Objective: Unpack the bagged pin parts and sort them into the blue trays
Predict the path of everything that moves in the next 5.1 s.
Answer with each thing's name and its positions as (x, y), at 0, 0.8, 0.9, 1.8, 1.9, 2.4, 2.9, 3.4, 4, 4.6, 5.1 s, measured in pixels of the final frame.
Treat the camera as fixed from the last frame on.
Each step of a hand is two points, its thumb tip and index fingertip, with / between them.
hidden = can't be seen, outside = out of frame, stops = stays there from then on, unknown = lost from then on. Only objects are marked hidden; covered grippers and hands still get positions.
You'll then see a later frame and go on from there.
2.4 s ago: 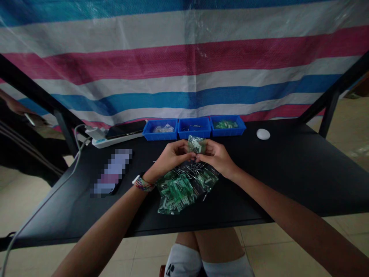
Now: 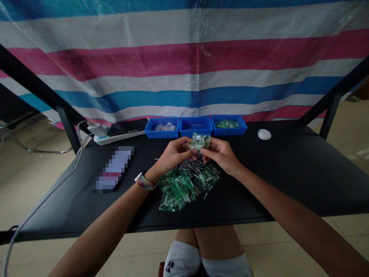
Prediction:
small green bag of pins: (200, 142) (200, 144) (199, 143) (228, 124) stops
small clear bag of pins: hidden hidden hidden (199, 153) (199, 153) (198, 152) (196, 153) (197, 141) (200, 142) (195, 147) (194, 147)
left hand: (200, 153)/(197, 147) (200, 154)/(196, 147) (200, 153)/(196, 146) (193, 152)/(196, 150) (193, 156)/(198, 153) (194, 159)/(201, 150) (195, 159)/(201, 148) (197, 149)/(194, 144) (197, 149)/(195, 146) (198, 153)/(196, 148) (197, 154)/(193, 153)
right hand: (198, 152)/(200, 148) (200, 147)/(201, 146) (201, 146)/(202, 146) (231, 126)/(232, 120) (230, 127)/(230, 122) (210, 143)/(211, 146) (205, 154)/(201, 149) (204, 143)/(205, 140) (198, 150)/(201, 142) (198, 152)/(200, 146) (197, 152)/(199, 150)

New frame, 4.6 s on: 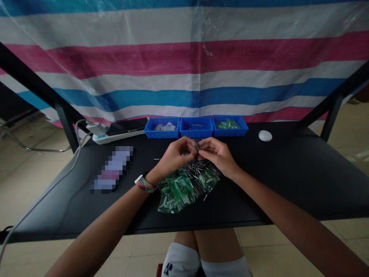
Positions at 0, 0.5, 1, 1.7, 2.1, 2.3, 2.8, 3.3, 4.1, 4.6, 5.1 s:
small clear bag of pins: (195, 147) (194, 147) (198, 146) (199, 147) (199, 148) (199, 146) (171, 126) (172, 127) (169, 126) stops
left hand: (198, 154)/(196, 149) (197, 155)/(193, 154) (190, 141)/(190, 157) (197, 149)/(194, 149) (198, 152)/(197, 148) (197, 149)/(195, 144) (171, 130)/(167, 129) (171, 132)/(171, 131) (195, 147)/(191, 154) (194, 148)/(192, 150) (193, 146)/(189, 153)
right hand: (198, 153)/(200, 147) (197, 153)/(199, 150) (202, 149)/(202, 150) (210, 147)/(204, 141) (201, 148)/(202, 140) (202, 147)/(204, 138) (202, 169)/(202, 170) (205, 166)/(200, 166) (204, 150)/(203, 145) (202, 145)/(206, 153) (200, 149)/(204, 149)

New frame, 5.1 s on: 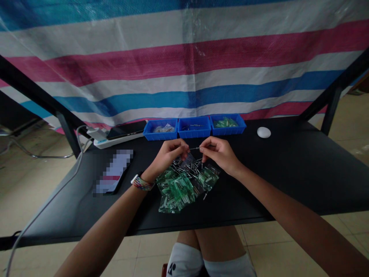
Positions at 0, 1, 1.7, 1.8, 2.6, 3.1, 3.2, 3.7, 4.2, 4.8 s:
thin metal pin: (194, 148) (204, 135) hidden hidden hidden hidden hidden hidden hidden hidden
right hand: (197, 149)/(202, 149) (206, 136)/(209, 136) (202, 160)/(198, 162) (202, 160)/(199, 162) (203, 154)/(203, 155) (201, 152)/(201, 154) (201, 151)/(201, 153) (200, 148)/(202, 151) (199, 149)/(199, 149) (198, 148)/(201, 147)

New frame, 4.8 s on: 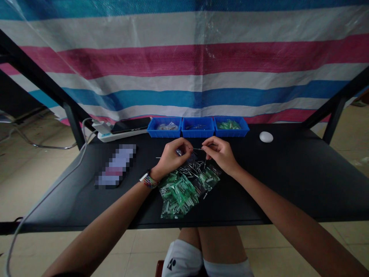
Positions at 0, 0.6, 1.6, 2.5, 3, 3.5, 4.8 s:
left hand: (192, 151)/(191, 151) (193, 150)/(192, 150) (163, 130)/(165, 133) (183, 143)/(186, 144) (190, 150)/(188, 151) (189, 145)/(188, 150) (190, 145)/(186, 150)
right hand: (201, 147)/(204, 147) (200, 147)/(203, 146) (190, 139)/(185, 139) (192, 141)/(195, 142) (199, 146)/(202, 145) (197, 146)/(200, 146) (197, 147)/(200, 147)

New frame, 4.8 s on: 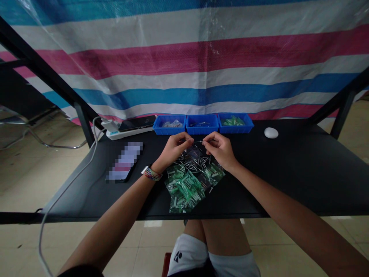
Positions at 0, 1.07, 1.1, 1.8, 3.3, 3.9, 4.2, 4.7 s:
small green bag of pins: (180, 205) (180, 205) (180, 205) (180, 205) (178, 207) (180, 209) (180, 189) (202, 143)
right hand: (202, 143)/(205, 143) (202, 144)/(205, 144) (202, 144)/(205, 144) (202, 144)/(205, 144) (183, 215)/(184, 213) (183, 213)/(187, 217) (185, 184)/(181, 188) (204, 140)/(205, 140)

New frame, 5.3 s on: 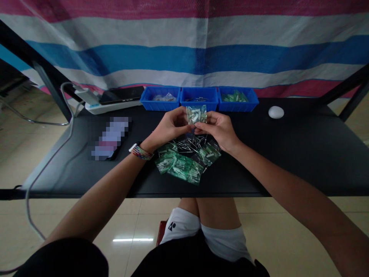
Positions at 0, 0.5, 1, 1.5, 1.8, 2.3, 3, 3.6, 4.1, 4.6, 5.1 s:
small green bag of pins: (197, 115) (196, 117) (196, 117) (196, 118) (195, 119) (195, 119) (198, 120) (198, 115) (249, 83) (237, 96) (237, 94)
left hand: (199, 130)/(193, 121) (198, 132)/(191, 121) (199, 133)/(193, 120) (198, 133)/(193, 122) (195, 132)/(193, 122) (193, 129)/(187, 128) (199, 125)/(191, 130) (199, 123)/(193, 126) (193, 120)/(192, 111) (192, 120)/(193, 116) (190, 133)/(196, 134)
right hand: (193, 124)/(199, 121) (193, 127)/(199, 121) (193, 128)/(199, 123) (193, 131)/(198, 124) (191, 131)/(196, 125) (191, 129)/(196, 126) (205, 120)/(199, 114) (197, 121)/(202, 118) (253, 90)/(247, 79) (246, 101)/(240, 98) (207, 142)/(208, 140)

